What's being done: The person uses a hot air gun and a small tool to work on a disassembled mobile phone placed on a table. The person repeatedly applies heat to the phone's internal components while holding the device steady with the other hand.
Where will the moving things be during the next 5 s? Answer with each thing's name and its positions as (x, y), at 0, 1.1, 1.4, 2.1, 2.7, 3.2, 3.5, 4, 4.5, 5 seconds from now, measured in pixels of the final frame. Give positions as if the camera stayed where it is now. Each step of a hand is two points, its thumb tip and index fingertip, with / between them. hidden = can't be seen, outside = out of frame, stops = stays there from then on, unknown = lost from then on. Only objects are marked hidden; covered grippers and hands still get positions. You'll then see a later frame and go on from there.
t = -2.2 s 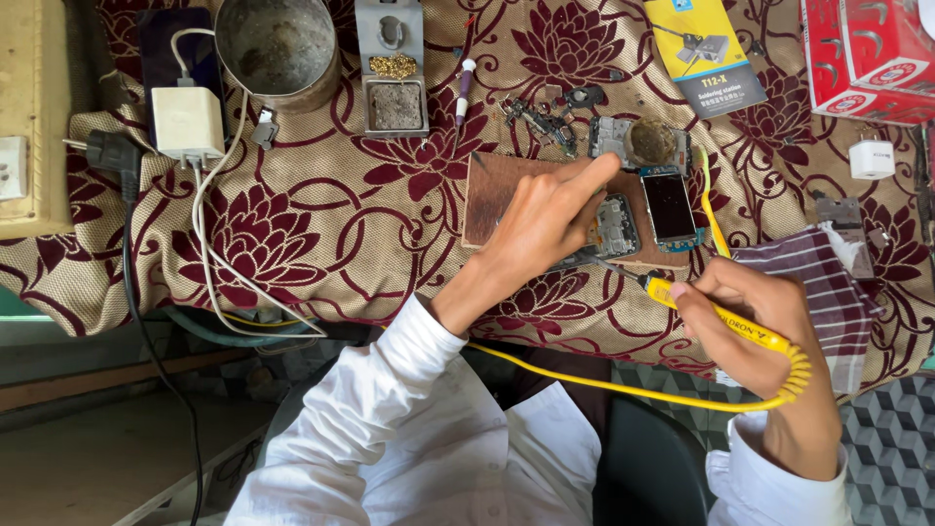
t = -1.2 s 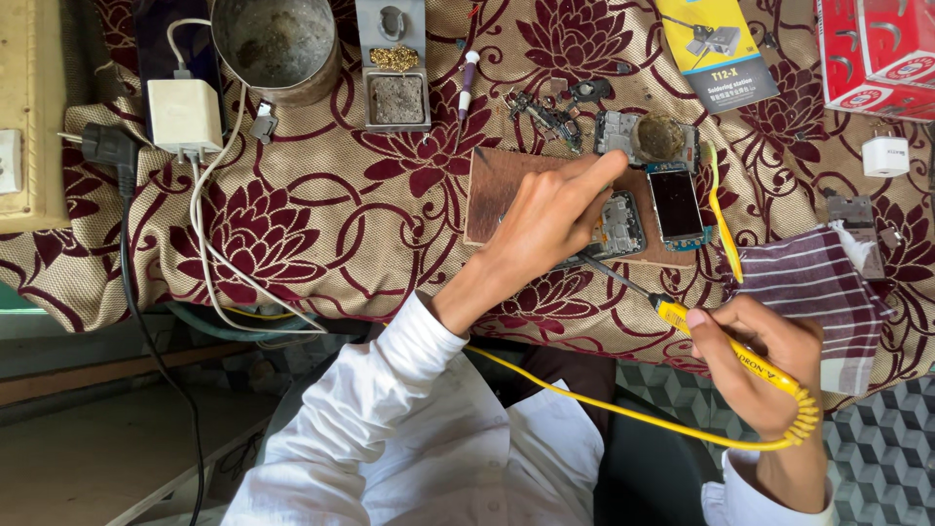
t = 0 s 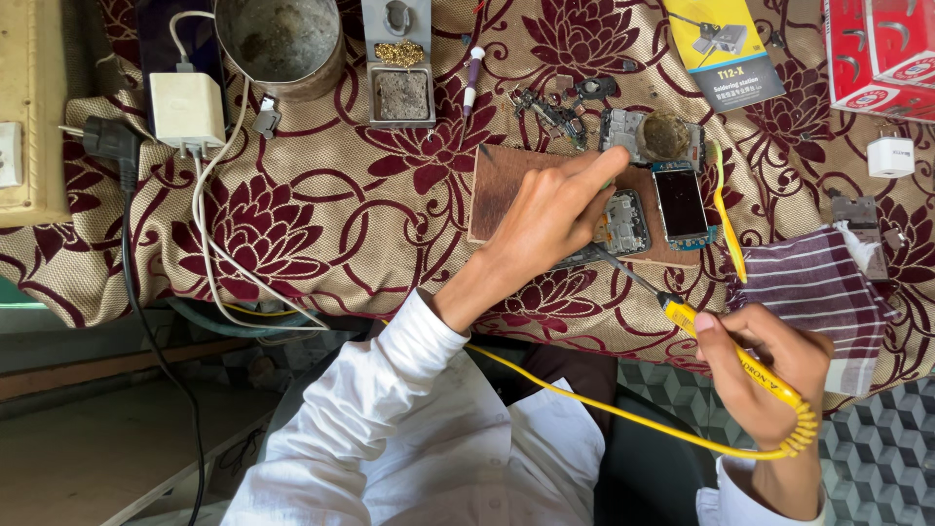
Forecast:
yellow soldering iron: (707, 330) (712, 285) (707, 272) (711, 272) (718, 270) (713, 273) (716, 270) (713, 279) (717, 270) (735, 317)
right hand: (705, 319)/(713, 339) (708, 281)/(731, 306) (696, 267)/(724, 292) (697, 267)/(721, 290) (702, 266)/(725, 288) (703, 271)/(724, 295) (703, 259)/(729, 290) (696, 282)/(722, 302) (706, 259)/(729, 287) (726, 333)/(726, 304)

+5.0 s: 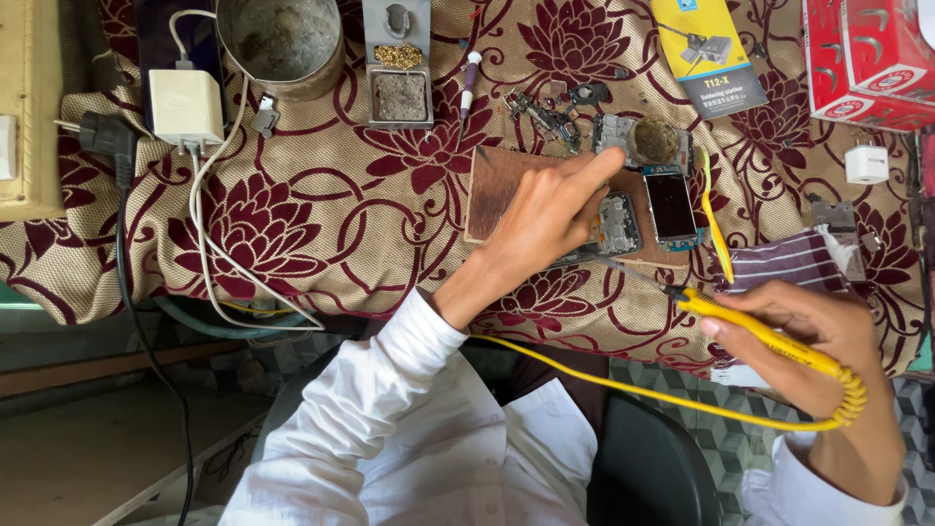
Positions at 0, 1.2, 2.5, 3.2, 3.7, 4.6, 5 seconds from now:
yellow soldering iron: (722, 314) (707, 299) (689, 283) (696, 287) (694, 295) (704, 299) (701, 300)
left hand: (600, 194)/(613, 159) (599, 190)/(607, 163) (597, 196)/(597, 177) (598, 204)/(593, 188) (602, 204)/(613, 163) stops
right hand: (713, 329)/(713, 301) (715, 292)/(719, 307) (683, 281)/(700, 297) (689, 284)/(708, 300) (689, 290)/(708, 301) (715, 290)/(724, 308) (710, 288)/(721, 306)

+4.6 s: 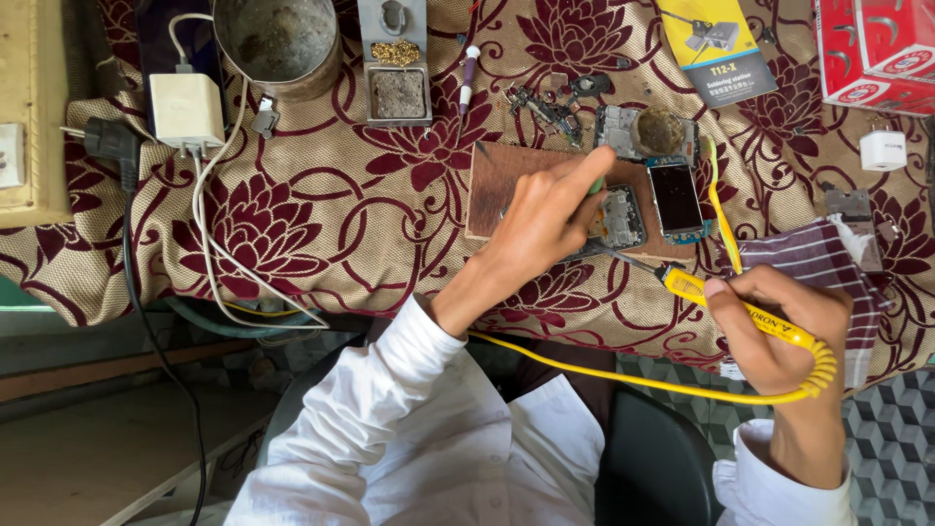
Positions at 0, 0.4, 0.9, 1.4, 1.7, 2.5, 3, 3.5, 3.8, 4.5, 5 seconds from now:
yellow soldering iron: (709, 295) (706, 296) (699, 296) (693, 285) (694, 283) (696, 292) (709, 298) (692, 333) (685, 329) (661, 335) (670, 320)
right hand: (720, 285)/(729, 304) (714, 283)/(726, 302) (704, 285)/(717, 302) (696, 276)/(719, 299) (693, 281)/(713, 305) (694, 288)/(714, 311) (717, 290)/(726, 309) (701, 327)/(709, 338) (693, 324)/(703, 332) (663, 338)/(675, 344) (672, 322)/(693, 338)

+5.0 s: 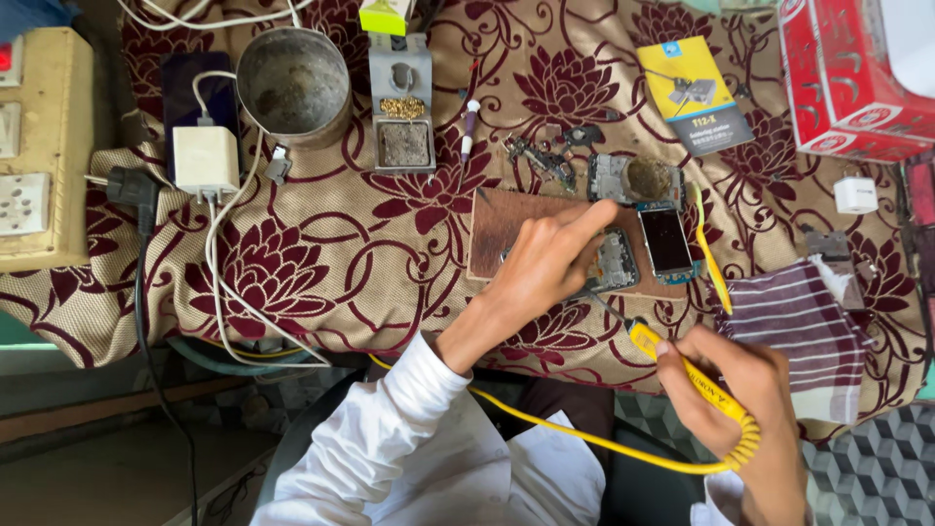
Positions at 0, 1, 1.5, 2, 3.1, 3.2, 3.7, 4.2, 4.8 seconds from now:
small green-handled screwdriver: hidden (567, 225) (563, 224) (561, 224) (563, 224) (564, 223) (580, 214) (564, 212) (542, 209)
left hand: (598, 243)/(612, 207) (576, 230)/(569, 217) (574, 227)/(562, 218) (571, 229)/(561, 217) (572, 228)/(560, 217) (574, 228)/(562, 217) (588, 217)/(579, 208) (577, 216)/(569, 196) (548, 202)/(535, 188)
right hand: (666, 357)/(687, 372) (683, 351)/(688, 361) (669, 363)/(675, 367) (671, 364)/(678, 366) (661, 376)/(669, 370) (659, 373)/(667, 368) (669, 361)/(681, 360) (670, 352)/(679, 349) (674, 358)/(681, 351)

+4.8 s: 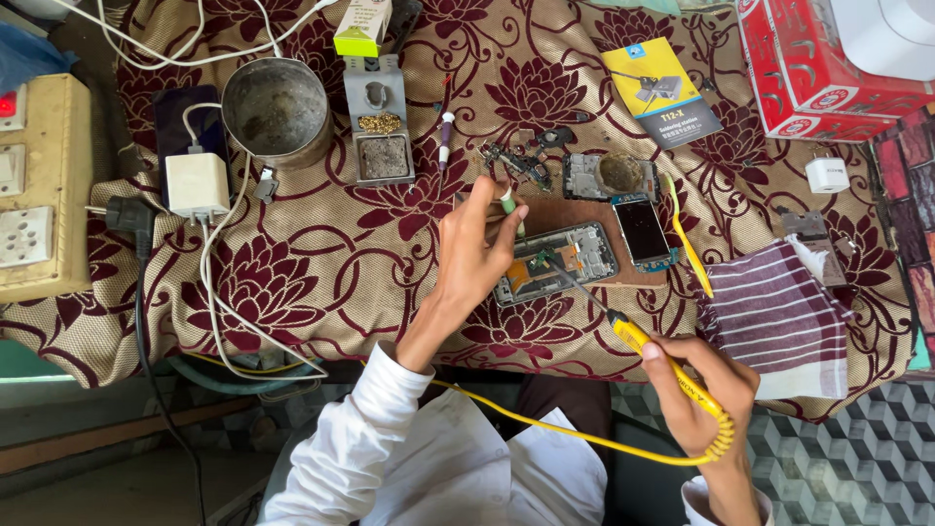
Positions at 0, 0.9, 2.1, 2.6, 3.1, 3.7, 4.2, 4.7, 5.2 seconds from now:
yellow soldering iron: (646, 348) (641, 354) (657, 325) (647, 308) (637, 297) (631, 292) (622, 281) (609, 233) (612, 235)
small green-handled screwdriver: (514, 216) (540, 217) (535, 224) stops
left hand: (519, 210)/(506, 197) (548, 214)/(538, 200) (543, 224)/(536, 206) stops
right hand: (652, 348)/(658, 341) (645, 351)/(652, 352) (663, 319)/(670, 325) (652, 301)/(661, 311) (639, 290)/(648, 295) (636, 287)/(644, 291) (625, 277)/(643, 290) (609, 235)/(629, 240) (612, 242)/(623, 240)

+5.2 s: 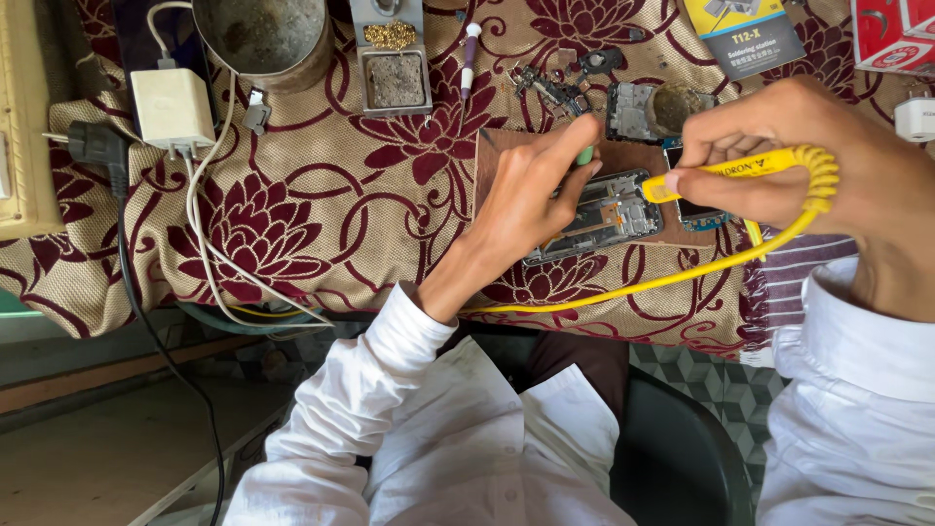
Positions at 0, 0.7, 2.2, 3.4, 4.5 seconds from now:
yellow soldering iron: (684, 181) (693, 186) (691, 200) (731, 261) (726, 256)
right hand: (682, 191)/(697, 188) (701, 194)/(714, 193) (693, 190)/(711, 198) (743, 252)/(749, 275) (729, 254)/(745, 267)

